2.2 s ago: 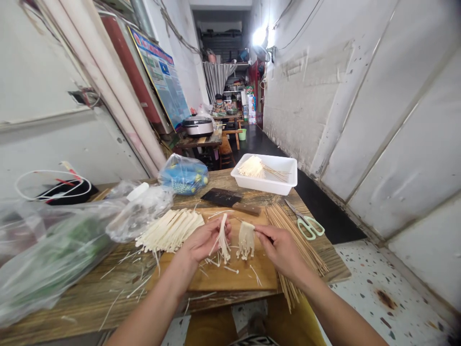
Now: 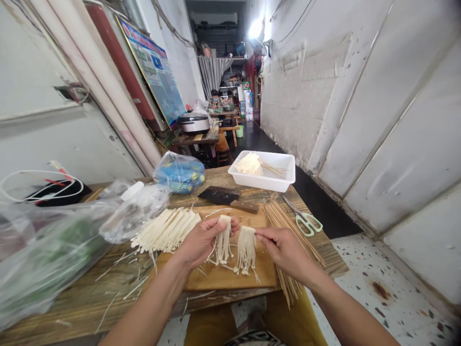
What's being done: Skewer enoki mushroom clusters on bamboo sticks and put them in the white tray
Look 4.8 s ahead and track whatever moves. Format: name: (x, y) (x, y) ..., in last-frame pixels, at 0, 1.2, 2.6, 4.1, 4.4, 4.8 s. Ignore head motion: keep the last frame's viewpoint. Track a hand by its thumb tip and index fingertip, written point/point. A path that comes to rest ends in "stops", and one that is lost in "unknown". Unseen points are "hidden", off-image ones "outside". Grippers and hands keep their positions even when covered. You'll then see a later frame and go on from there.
bamboo skewer with enoki mushrooms: (246, 243) (239, 236) (242, 247) (244, 251) (244, 251) (242, 254)
small enoki mushroom cluster: hidden (210, 241) (218, 233) (219, 236) (221, 236) (231, 246)
left hand: (230, 222)/(235, 221) (218, 223)/(222, 217) (223, 227)/(224, 222) (225, 228)/(227, 226) (227, 229)/(229, 228) (232, 235)/(233, 232)
right hand: (260, 237)/(247, 238) (255, 227)/(255, 238) (256, 243)/(247, 245) (258, 243)/(253, 254) stops

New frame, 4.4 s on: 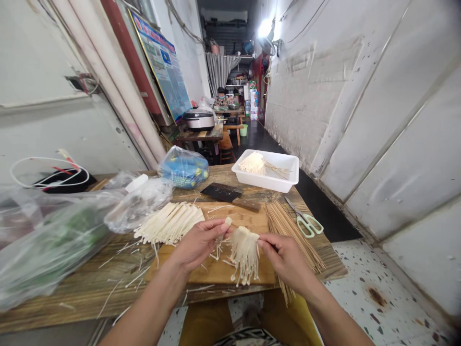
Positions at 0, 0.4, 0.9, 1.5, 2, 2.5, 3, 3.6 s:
bamboo skewer with enoki mushrooms: (246, 248) (244, 250) (239, 247) (230, 246) (228, 247) (226, 231) (238, 219) (237, 231)
small enoki mushroom cluster: (224, 232) (233, 241) hidden hidden hidden hidden hidden hidden
left hand: (230, 225)/(232, 224) (235, 231)/(235, 229) (229, 229)/(235, 220) (230, 238)/(234, 232) (231, 238)/(234, 238) (215, 221)/(220, 189) (217, 245)/(221, 232) (230, 271)/(230, 243)
right hand: (260, 241)/(255, 252) (257, 239)/(254, 250) (251, 232)/(257, 245) (254, 240)/(246, 243) (252, 243)/(245, 246) (247, 231)/(242, 233) (250, 235)/(246, 238) (252, 261)/(251, 265)

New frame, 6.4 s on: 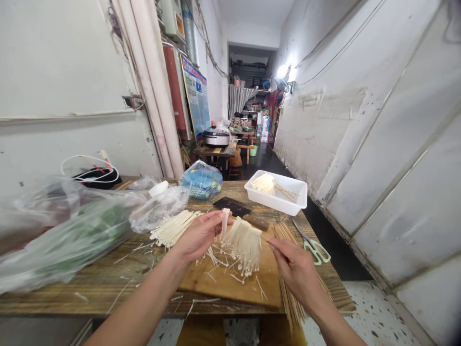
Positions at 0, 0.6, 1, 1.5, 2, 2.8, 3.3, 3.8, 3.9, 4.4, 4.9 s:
bamboo skewer with enoki mushrooms: (244, 241) (247, 242) (248, 243) (247, 243) (248, 243) (247, 246) (244, 243) (256, 238) (262, 238) (264, 244) (255, 250)
small enoki mushroom cluster: (225, 222) (225, 223) (225, 223) (226, 223) (227, 224) (231, 230) hidden hidden hidden hidden hidden
left hand: (228, 215)/(230, 215) (229, 217)/(231, 217) (229, 216)/(231, 216) (230, 217)/(231, 218) (233, 218)/(234, 219) (237, 225)/(239, 225) (233, 225)/(236, 217) (214, 223)/(216, 222) (205, 228)/(208, 228) (211, 237)/(208, 245) (232, 228)/(229, 221)
right hand: (274, 249)/(265, 242) (278, 251)/(267, 244) (277, 252)/(267, 245) (278, 253)/(267, 247) (279, 252)/(268, 246) (279, 253)/(268, 246) (276, 251)/(266, 247) (286, 253)/(280, 248) (291, 256)/(285, 250) (293, 263)/(287, 257) (284, 265)/(276, 260)

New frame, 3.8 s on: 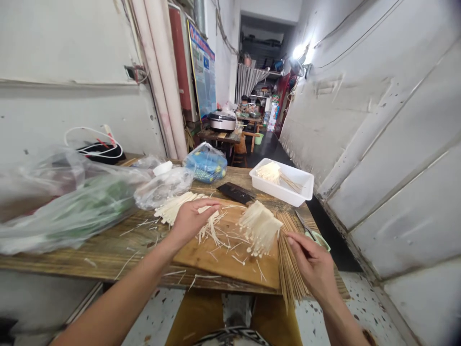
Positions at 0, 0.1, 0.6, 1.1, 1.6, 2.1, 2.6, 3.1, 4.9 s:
bamboo skewer with enoki mushrooms: (261, 225) (267, 226) (268, 232) (259, 237) (255, 236) (256, 237) (257, 236) (257, 235) (269, 168)
thin enoki mushroom cluster: hidden hidden hidden (232, 215) (234, 215) (238, 216) (241, 216) (243, 216) hidden
left hand: (219, 207)/(221, 207) (210, 211)/(212, 212) (214, 221)/(211, 228) (237, 214)/(234, 206) (238, 213)/(236, 207) (241, 215)/(240, 211) (244, 215)/(243, 211) (246, 213)/(245, 210) unknown
right hand: (291, 242)/(284, 237) (295, 246)/(290, 240) (296, 252)/(290, 246) (288, 253)/(280, 248) (285, 251)/(276, 248) (285, 253)/(276, 248) (287, 252)/(278, 248) (287, 250)/(278, 245) (279, 166)/(280, 167)

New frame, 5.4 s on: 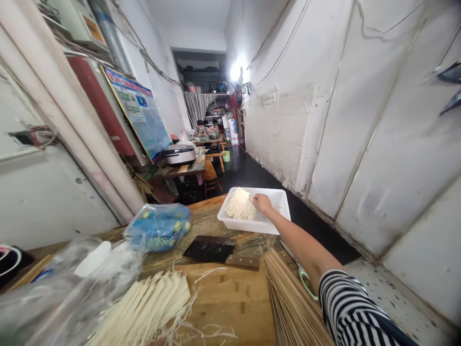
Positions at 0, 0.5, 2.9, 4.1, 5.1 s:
right hand: (250, 199)/(252, 197) (247, 201)/(246, 203) (287, 289)/(290, 296) outside outside

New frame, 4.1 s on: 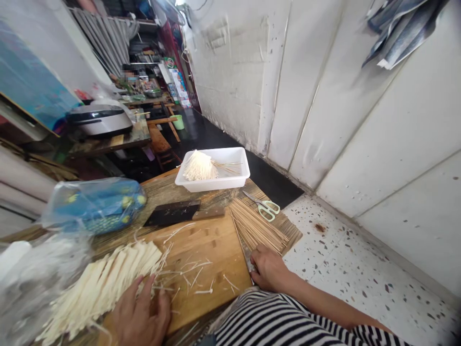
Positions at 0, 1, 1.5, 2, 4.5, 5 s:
wide enoki mushroom cluster: hidden hidden hidden hidden (72, 282) outside
left hand: (165, 289)/(156, 273) (164, 290)/(155, 275) (163, 290)/(156, 274) (160, 292)/(158, 275) (82, 280)/(88, 272) outside/(11, 312)
right hand: (253, 269)/(253, 263) (252, 265)/(251, 260) (247, 256)/(245, 258) (256, 233)/(256, 238) unknown

